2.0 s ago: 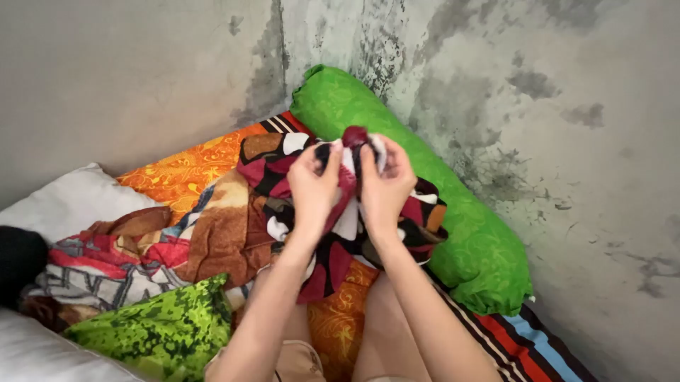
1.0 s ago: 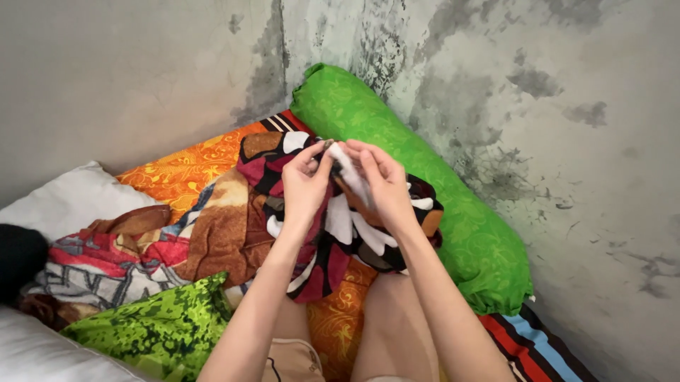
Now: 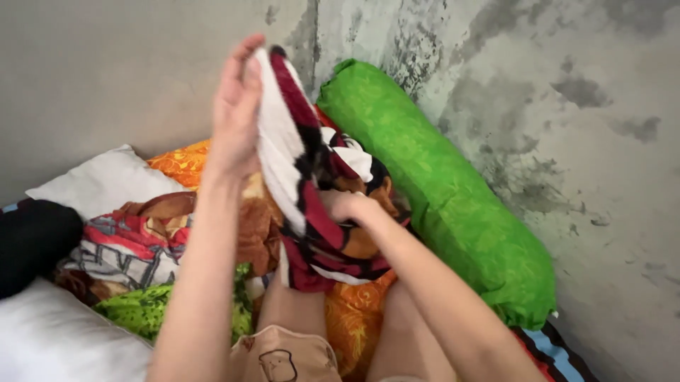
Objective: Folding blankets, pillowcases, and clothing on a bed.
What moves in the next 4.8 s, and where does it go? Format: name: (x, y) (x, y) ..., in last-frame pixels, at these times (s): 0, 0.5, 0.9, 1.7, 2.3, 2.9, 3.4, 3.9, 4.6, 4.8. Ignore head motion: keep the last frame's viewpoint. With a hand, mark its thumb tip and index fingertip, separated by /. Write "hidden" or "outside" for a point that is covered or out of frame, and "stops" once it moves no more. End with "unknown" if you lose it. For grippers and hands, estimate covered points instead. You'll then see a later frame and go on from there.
black blanket with red, white and orange spots: (317, 196) (284, 114) (297, 162) (298, 180) (328, 183) (338, 185) (352, 181) (355, 134) (340, 95) (326, 93)
left hand: (255, 63)/(261, 35) (44, 10)/outside (112, 83)/(113, 71) (148, 79)/(143, 73) (363, 165)/(356, 148) (340, 150)/(332, 136) (274, 101)/(262, 90) outside outside outside
right hand: (315, 214)/(309, 209) (413, 112)/(423, 73) (419, 138)/(427, 127) (411, 164)/(409, 151) (397, 154)/(403, 154) (361, 160)/(384, 153) (493, 149)/(501, 141) (595, 123)/(586, 116) outside (634, 1)/outside

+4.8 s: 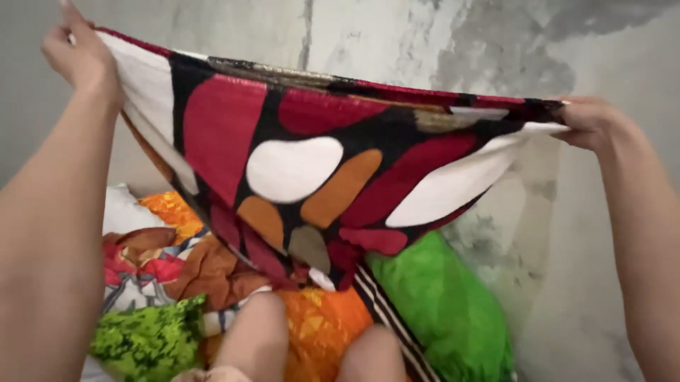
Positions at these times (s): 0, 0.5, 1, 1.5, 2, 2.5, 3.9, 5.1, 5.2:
black blanket with red, white and orange spots: (303, 164) (305, 140) (284, 27) outside outside outside hidden outside outside
left hand: (65, 1)/(87, 29) outside/(90, 10) outside outside outside outside outside outside outside
right hand: (544, 112)/(534, 109) (475, 49)/(475, 35) outside outside outside outside unknown

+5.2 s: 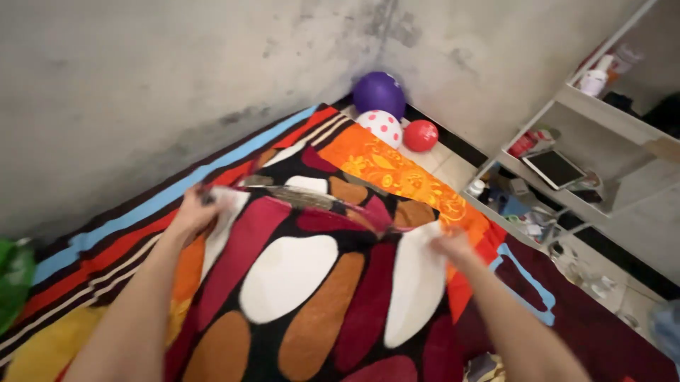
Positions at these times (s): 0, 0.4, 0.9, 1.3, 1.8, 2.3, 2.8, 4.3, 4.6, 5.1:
black blanket with red, white and orange spots: (319, 281) (306, 254) (333, 262) (349, 262) (346, 250) (344, 242) (323, 224) (304, 199) (299, 198) (325, 228)
left hand: (230, 200)/(203, 188) (191, 145)/(196, 138) (217, 183)/(226, 173) (309, 159)/(307, 135) (295, 156)/(276, 165) (302, 165)/(299, 153) (301, 161)/(304, 135) (294, 94)/(303, 81) (294, 90)/(291, 83) (256, 124)/(256, 90)
right hand: (432, 240)/(439, 229) (429, 206)/(435, 195) (470, 233)/(471, 232) (409, 218)/(416, 187) (349, 187)/(352, 177) (326, 222)/(327, 206) (349, 149)/(346, 129) (335, 126)/(322, 105) (326, 98)/(315, 76) (309, 135)/(333, 114)

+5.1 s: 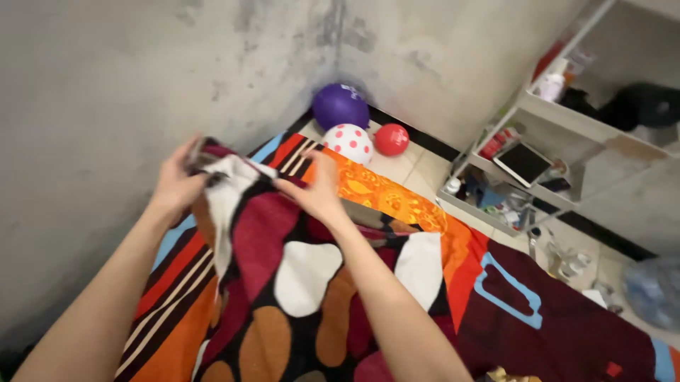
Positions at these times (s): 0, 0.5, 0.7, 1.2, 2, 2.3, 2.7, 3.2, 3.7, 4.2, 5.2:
black blanket with red, white and orange spots: (319, 281) (318, 285) (313, 277) (318, 273) (315, 315) (322, 296) (325, 314) (335, 280) (320, 238) (321, 243) (416, 241)
left hand: (218, 180)/(209, 137) (320, 229)/(318, 198) (306, 219)/(300, 214) (305, 179)/(291, 176) (247, 295)/(213, 271) (233, 347)/(187, 343) (146, 324)/(143, 321) (111, 225)/(124, 216) (256, 229)/(195, 222) (179, 230)/(165, 232) (316, 222)/(317, 212)
right hand: (282, 181)/(305, 153) (419, 248)/(423, 247) (432, 243)/(430, 232) (426, 224)/(429, 227) (430, 335)/(446, 331) (433, 360)/(436, 362) (489, 351)/(497, 345) (523, 304)/(517, 285) (423, 291)/(422, 302) (464, 274)/(451, 260) (538, 258)/(554, 250)

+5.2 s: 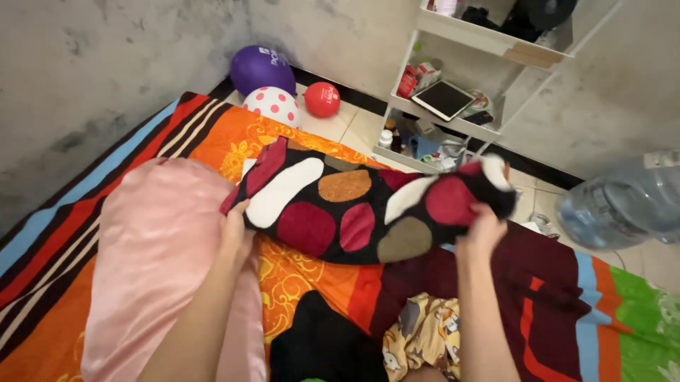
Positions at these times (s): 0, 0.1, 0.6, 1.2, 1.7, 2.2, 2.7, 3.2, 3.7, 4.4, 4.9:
black blanket with red, white and orange spots: (356, 207) (348, 201) (314, 210) outside outside outside stops
left hand: (248, 201)/(250, 192) (244, 197)/(252, 187) (275, 214)/(260, 204) outside outside (241, 302)/(221, 274) outside unknown
right hand: (474, 205)/(490, 195) (428, 175)/(445, 160) (281, 252)/(286, 205) outside outside (334, 314)/(312, 282) (165, 361)/(113, 342) outside outside outside (307, 303)/(336, 268)

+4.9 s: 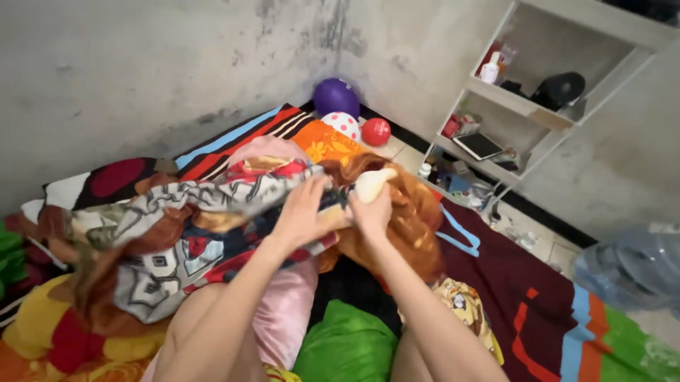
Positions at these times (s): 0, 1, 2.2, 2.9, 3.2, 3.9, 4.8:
brown cartoon-print blanket: (250, 218) (304, 106) (278, 168) (265, 172) (270, 174) (255, 173) (255, 171)
left hand: (347, 218)/(328, 177) (198, 7)/outside (221, 210)/(216, 184) (241, 178)/(250, 171) (244, 182)/(246, 171) (246, 149)/(255, 143) (257, 175)/(264, 161)
right hand: (351, 192)/(373, 180) (422, 20)/(439, 17) (248, 201)/(237, 166) (294, 147)/(322, 142) (298, 166)/(282, 165) (269, 176)/(279, 158) (283, 170)/(278, 163)

